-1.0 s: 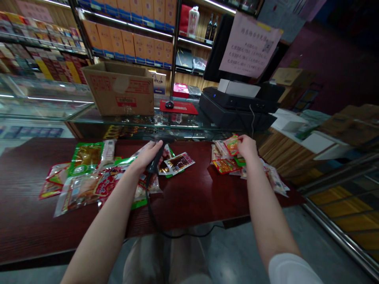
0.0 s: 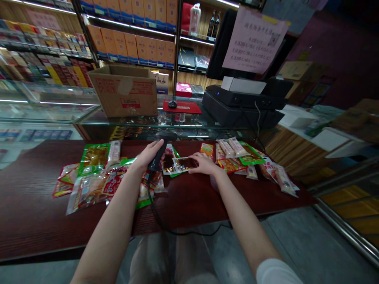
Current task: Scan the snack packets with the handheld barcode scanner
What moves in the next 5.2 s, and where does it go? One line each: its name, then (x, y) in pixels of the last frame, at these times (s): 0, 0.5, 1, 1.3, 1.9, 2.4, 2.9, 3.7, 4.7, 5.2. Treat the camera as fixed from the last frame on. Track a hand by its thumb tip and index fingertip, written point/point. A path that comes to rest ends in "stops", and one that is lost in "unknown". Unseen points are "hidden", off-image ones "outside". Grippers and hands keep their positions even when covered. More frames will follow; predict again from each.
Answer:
black handheld barcode scanner: (161, 145) (163, 145) (165, 145) (173, 147) (175, 148) (161, 144) (159, 142) (151, 141) (178, 148) (183, 153)
small white-edged dark snack packet: (178, 166) (194, 154) (199, 157) (209, 145) (206, 146) (212, 153) (216, 155) (212, 162) stops
white and red packet of dark snack: (170, 153) (170, 153) (170, 153) (170, 153) (170, 153) (170, 153) (170, 153) (174, 161) (213, 139) (213, 137)
left hand: (166, 139)/(165, 146) (167, 139)/(164, 146) (168, 138)/(166, 146) (178, 145)/(173, 152) (181, 146)/(177, 160) (165, 136)/(165, 148) (163, 136)/(162, 146) (155, 134)/(155, 146) (183, 146)/(179, 157) (189, 150)/(185, 161)
right hand: (189, 173)/(188, 157) (195, 159)/(198, 158) (198, 160)/(202, 155) (208, 148)/(209, 145) (202, 151)/(204, 147) (216, 149)/(212, 145) (209, 158)/(207, 156) (184, 160)/(185, 153) (210, 146)/(211, 143) (208, 144)/(210, 141)

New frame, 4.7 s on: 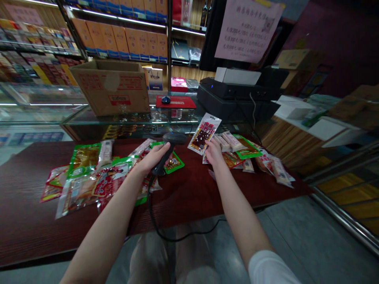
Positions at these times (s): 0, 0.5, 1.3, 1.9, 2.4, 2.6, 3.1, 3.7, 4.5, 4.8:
black handheld barcode scanner: (169, 145) (174, 150) (149, 142) (135, 139) (150, 139) (162, 143) (169, 147) (134, 142) (152, 138) (156, 141)
white and red packet of dark snack: (204, 133) (205, 131) (200, 148) (204, 149) hidden hidden hidden hidden hidden hidden
green-edged snack packet: (172, 161) (172, 161) (172, 161) (164, 155) (190, 143) (193, 140) (190, 138) (198, 146) (190, 146) (190, 146)
red and clear snack bag: (147, 167) (147, 167) (147, 167) (147, 167) (147, 167) (147, 167) (147, 167) (147, 167) (178, 158) (196, 139)
left hand: (174, 143)/(171, 154) (180, 146)/(177, 158) (151, 133)/(154, 144) (136, 131)/(140, 141) (153, 132)/(155, 145) (166, 139)/(169, 149) (173, 143)/(176, 153) (138, 133)/(140, 144) (153, 131)/(158, 139) (156, 136)/(163, 145)
right hand: (205, 141)/(205, 138) (202, 139)/(204, 136) (198, 150)/(196, 148) (176, 165)/(185, 152) (197, 147)/(199, 139) (198, 143)/(201, 135) (197, 144)/(199, 134) (205, 149)/(210, 145) (182, 159)/(186, 153) (201, 143)/(204, 136)

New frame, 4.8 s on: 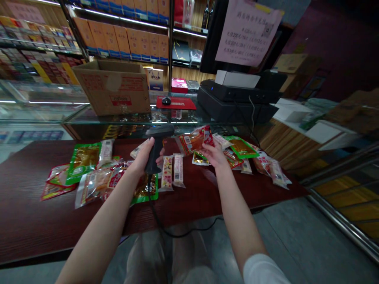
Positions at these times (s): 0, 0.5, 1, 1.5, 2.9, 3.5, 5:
black handheld barcode scanner: (156, 141) (166, 148) (167, 147) (169, 150) (149, 142) (161, 147) hidden
red and clear snack bag: (195, 140) (203, 142) (204, 140) (203, 141) (212, 144) stops
pale wrapped snack bar: (178, 170) (178, 170) (178, 170) (178, 170) (179, 170) (204, 147) (207, 151)
left hand: (157, 137)/(163, 146) (169, 146)/(169, 157) (168, 146)/(169, 156) (173, 148)/(172, 159) (150, 134)/(154, 143) (165, 144)/(166, 153) unknown
right hand: (201, 144)/(203, 138) (207, 142)/(211, 138) (207, 141)/(211, 136) (206, 142)/(210, 136) (178, 163)/(182, 154) (206, 140)/(212, 137) (206, 140)/(211, 130)

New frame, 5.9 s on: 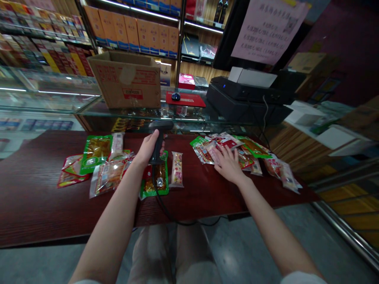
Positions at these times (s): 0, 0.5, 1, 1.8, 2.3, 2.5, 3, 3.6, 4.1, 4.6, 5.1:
black handheld barcode scanner: (159, 134) (157, 135) (146, 136) (183, 147) (181, 145) (153, 136) (127, 138) (101, 142) (129, 143) (142, 141) (180, 146)
pale wrapped snack bar: (214, 155) (214, 159) (216, 164) stops
pale wrapped snack bar: (176, 169) (176, 169) (185, 162) (218, 139) (223, 138) (228, 143) (219, 150) (216, 154) stops
green packet of orange snack: (155, 176) (155, 176) (155, 176) (155, 176) (155, 176) (155, 176) (155, 176) (155, 176) (172, 173) (188, 163) (220, 139)
red and clear snack bag: (111, 174) (111, 174) (111, 174) (111, 174) (111, 174) (111, 174) (123, 170) (119, 172) (143, 173) (157, 175) (163, 176)
red and clear snack bag: hidden hidden hidden (130, 179) (130, 179) (130, 179) (130, 179) (130, 179) (151, 187) (173, 179) (189, 174)
green packet of brown snack: (97, 151) (97, 151) (97, 151) (97, 151) (97, 151) (97, 151) (97, 151) (91, 157) (116, 143) (128, 153) (139, 150)
pale wrapped snack bar: (117, 144) (117, 144) (117, 144) (117, 144) (117, 144) (117, 144) (117, 144) (117, 144) (139, 146) (151, 146) (154, 143)
pale wrapped snack bar: (156, 141) (156, 141) (156, 141) (156, 141) (156, 141) (156, 141) (156, 141) (156, 141) (156, 141) (159, 141) (170, 142)
left hand: (161, 128)/(164, 137) (159, 127)/(162, 138) (149, 128)/(152, 138) (187, 143)/(188, 153) (185, 141)/(184, 150) (162, 136)/(158, 141) (135, 139)/(132, 142) (111, 143)/(111, 150) (133, 142)/(135, 148) (148, 142)/(146, 147) (187, 145)/(187, 147)
right hand: (216, 163)/(215, 148) (194, 158)/(194, 154) (182, 156)/(186, 148) (224, 134)/(220, 131) (225, 132)/(229, 132) (224, 137)/(232, 131) (219, 139)/(227, 129) (173, 160)/(171, 148) (163, 182)/(160, 162) (183, 168)/(186, 154) (220, 139)/(214, 139)

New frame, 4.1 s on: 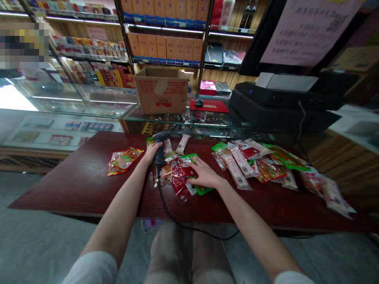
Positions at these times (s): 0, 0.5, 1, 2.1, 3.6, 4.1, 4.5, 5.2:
black handheld barcode scanner: (159, 144) (171, 143) (207, 149) (212, 157) (187, 152) (186, 144) (181, 141) (196, 153)
green packet of orange snack: (198, 174) (212, 167) (249, 145) (277, 156) (268, 156) (276, 161) stops
red and clear snack bag: (171, 171) (186, 174) (199, 173) (199, 173) (199, 173) (209, 174) (223, 157) (225, 160)
red and clear snack bag: (181, 185) (203, 178) (223, 174) stops
green packet of brown snack: (150, 144) (162, 152) (173, 151) stops
pale wrapped snack bar: (168, 148) (180, 148) (189, 146) stops
pale wrapped snack bar: (183, 144) (189, 144) (206, 145) stops
left hand: (163, 143)/(163, 149) (177, 144)/(174, 148) (214, 149)/(213, 151) (216, 159)/(216, 163) (193, 147)/(189, 155) (189, 139)/(189, 150) (185, 136)/(185, 146) (203, 149)/(198, 158)
right hand: (187, 182)/(184, 164) (205, 171)/(208, 158) (246, 146)/(240, 145) (268, 144)/(266, 144) (268, 151)/(270, 144) (208, 160)/(217, 164) (227, 147)/(229, 148) (234, 148)/(236, 147)

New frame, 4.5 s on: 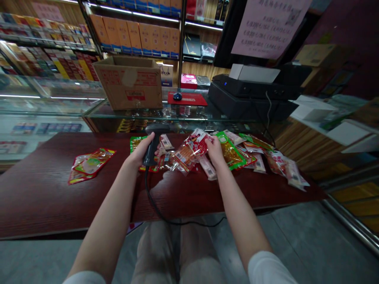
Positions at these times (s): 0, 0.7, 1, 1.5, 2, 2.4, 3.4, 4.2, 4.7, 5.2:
black handheld barcode scanner: (154, 137) (172, 149) (167, 145) (176, 149) (178, 150) (179, 151) (162, 140) (159, 140) (148, 139) (153, 141)
red and clear snack bag: (191, 151) (196, 153) (202, 151) (208, 147) (211, 144) (212, 143) (249, 144) (244, 144) stops
left hand: (157, 132)/(160, 142) (178, 144)/(175, 153) (174, 141)/(171, 150) (182, 146)/(178, 156) unknown
right hand: (204, 140)/(205, 140) (210, 140)/(212, 139) (217, 140)/(218, 138) (222, 139)/(223, 136) (226, 137)/(224, 135) (226, 136)/(224, 134) (246, 136)/(260, 128) (201, 154)/(200, 147) (182, 164)/(187, 157) (179, 165)/(188, 154)

